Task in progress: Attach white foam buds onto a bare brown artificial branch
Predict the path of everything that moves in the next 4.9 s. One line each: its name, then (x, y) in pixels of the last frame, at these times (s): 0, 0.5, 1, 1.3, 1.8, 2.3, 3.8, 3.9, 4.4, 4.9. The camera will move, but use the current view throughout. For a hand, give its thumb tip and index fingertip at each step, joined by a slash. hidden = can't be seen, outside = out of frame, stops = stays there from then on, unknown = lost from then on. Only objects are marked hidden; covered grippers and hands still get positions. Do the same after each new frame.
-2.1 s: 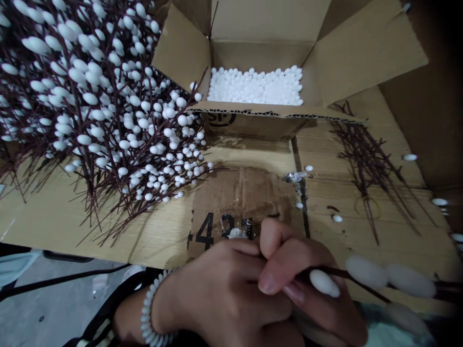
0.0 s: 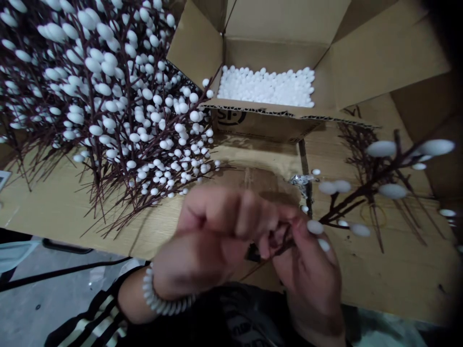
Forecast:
brown branch with white foam buds: (358, 194) (324, 195) (304, 184) (303, 183) (271, 195) (271, 196) (313, 178) (313, 176) (316, 179) (324, 181)
right hand: (294, 216)/(259, 227) (260, 278)/(226, 288) (265, 247)/(238, 267) (269, 233)/(242, 256) (249, 263)/(226, 286) (241, 255)/(222, 285) (246, 234)/(258, 221) (252, 228)/(258, 220) (245, 231)/(254, 218) (235, 243)/(252, 220)

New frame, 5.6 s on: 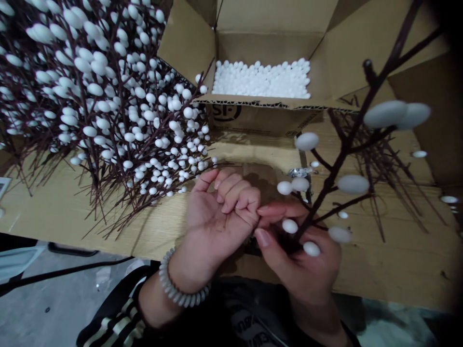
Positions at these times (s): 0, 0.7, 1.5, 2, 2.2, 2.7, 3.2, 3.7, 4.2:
brown branch with white foam buds: (335, 172) (328, 170) (321, 169) (311, 168) (311, 168) (304, 168) (301, 166) (297, 168) (334, 165)
left hand: (214, 172)/(210, 191) (213, 171)/(209, 189) (213, 170)/(210, 189) (211, 170)/(207, 190) (211, 170)/(208, 188) (212, 168)/(207, 188) (213, 168)/(208, 187) (211, 167)/(208, 186) (215, 159)/(208, 187)
right hand: (252, 225)/(255, 217) (252, 227)/(253, 219) (250, 229)/(252, 217) (238, 237)/(249, 213) (249, 232)/(249, 213) (237, 242)/(247, 212) (241, 232)/(248, 207) (237, 236)/(247, 210) (253, 224)/(261, 214)

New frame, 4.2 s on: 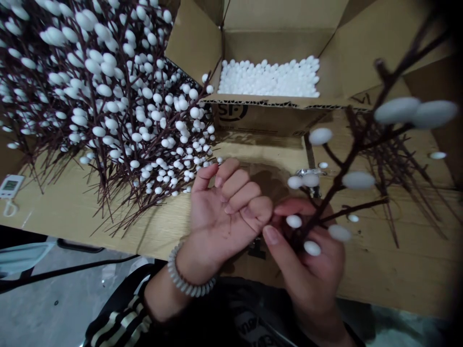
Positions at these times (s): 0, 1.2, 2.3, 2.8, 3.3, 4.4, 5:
brown branch with white foam buds: (346, 166) (396, 207) (410, 213) (437, 222) (438, 231) (398, 173) (386, 176)
left hand: (221, 159)/(214, 188) (266, 255)/(232, 209) (206, 213)/(247, 131) (212, 206)/(256, 134) (180, 224)/(245, 145) (192, 266)/(243, 151) (193, 261)/(241, 150)
right hand: (259, 225)/(268, 216) (273, 238)/(290, 223) (301, 226)/(302, 224) (328, 230)/(331, 206) (292, 229)/(295, 213) (292, 217)/(300, 218) (281, 226)/(294, 217)

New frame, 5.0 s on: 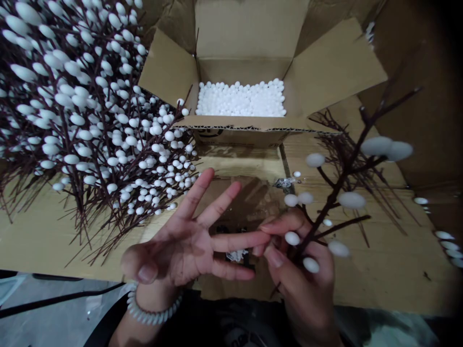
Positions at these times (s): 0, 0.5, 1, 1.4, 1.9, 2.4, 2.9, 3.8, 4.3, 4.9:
brown branch with white foam buds: (336, 191) (342, 195) (329, 190) (339, 193) (330, 191) (322, 198) (336, 203) (351, 238) (354, 244) (358, 243)
left hand: (160, 296)/(212, 173) (158, 260)/(211, 171) (177, 217)/(179, 196) (234, 234)/(204, 178) (237, 249)/(208, 186) (203, 237)/(213, 214) (231, 253)/(230, 242) (242, 262)/(241, 251) (237, 267)/(238, 258) (250, 263)/(249, 256)
right hand: (257, 241)/(266, 233) (253, 242)/(260, 230) (267, 221)/(252, 200) (274, 226)/(257, 215) (280, 232)/(256, 212) (296, 230)/(271, 212) (283, 246)/(264, 225) (240, 247)/(250, 244) (240, 248)/(248, 248) (254, 244)/(267, 255)

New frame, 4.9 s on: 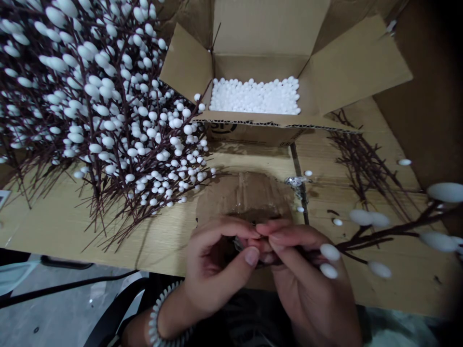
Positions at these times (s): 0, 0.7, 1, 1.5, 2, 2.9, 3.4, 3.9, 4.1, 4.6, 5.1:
brown branch with white foam buds: (383, 234) (363, 206) (333, 201) (343, 203) (361, 209) (342, 202) (342, 205) (337, 203) (341, 203) (343, 204) (338, 204)
left hand: (268, 253)/(267, 245) (257, 250)/(267, 258) (259, 252)/(249, 222) (231, 239)/(235, 215) (253, 272)/(249, 253) (248, 272)/(245, 269) (247, 273)/(237, 278) (247, 271)/(234, 277) (246, 276)/(232, 276) (248, 279)/(236, 277) (247, 277)/(245, 275)
right hand: (271, 236)/(287, 245) (278, 223)/(272, 222) (291, 218)/(283, 194) (307, 222)/(283, 195) (305, 248)/(272, 197) (306, 250)/(267, 194) (302, 256)/(264, 202) (291, 256)/(260, 200) (293, 257)/(261, 200) (299, 258)/(264, 204) (293, 254)/(260, 201)

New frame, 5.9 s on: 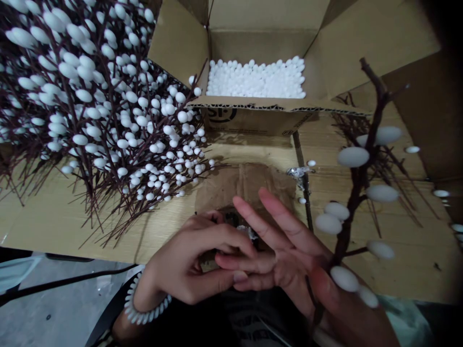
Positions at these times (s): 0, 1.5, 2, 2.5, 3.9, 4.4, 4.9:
brown branch with white foam buds: (355, 196) hidden (301, 190) (299, 191) (297, 189) stops
left hand: (245, 271)/(250, 261) (284, 281)/(261, 255) (265, 281)/(254, 276) (262, 280)/(254, 275) (262, 281)/(245, 270) (260, 281)/(252, 273) (261, 269)/(233, 244)

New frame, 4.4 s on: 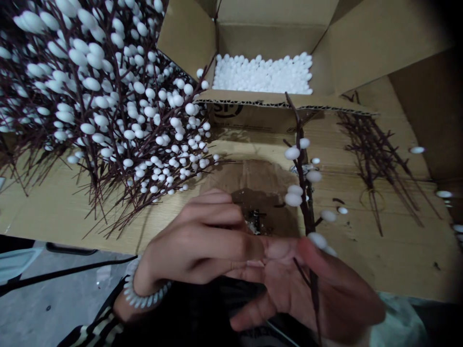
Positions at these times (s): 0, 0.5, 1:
left hand: (264, 270)/(256, 263) (265, 259)/(238, 234) (295, 270)/(248, 226)
right hand: (296, 228)/(222, 240) (299, 224)/(228, 231) (310, 225)/(233, 229)

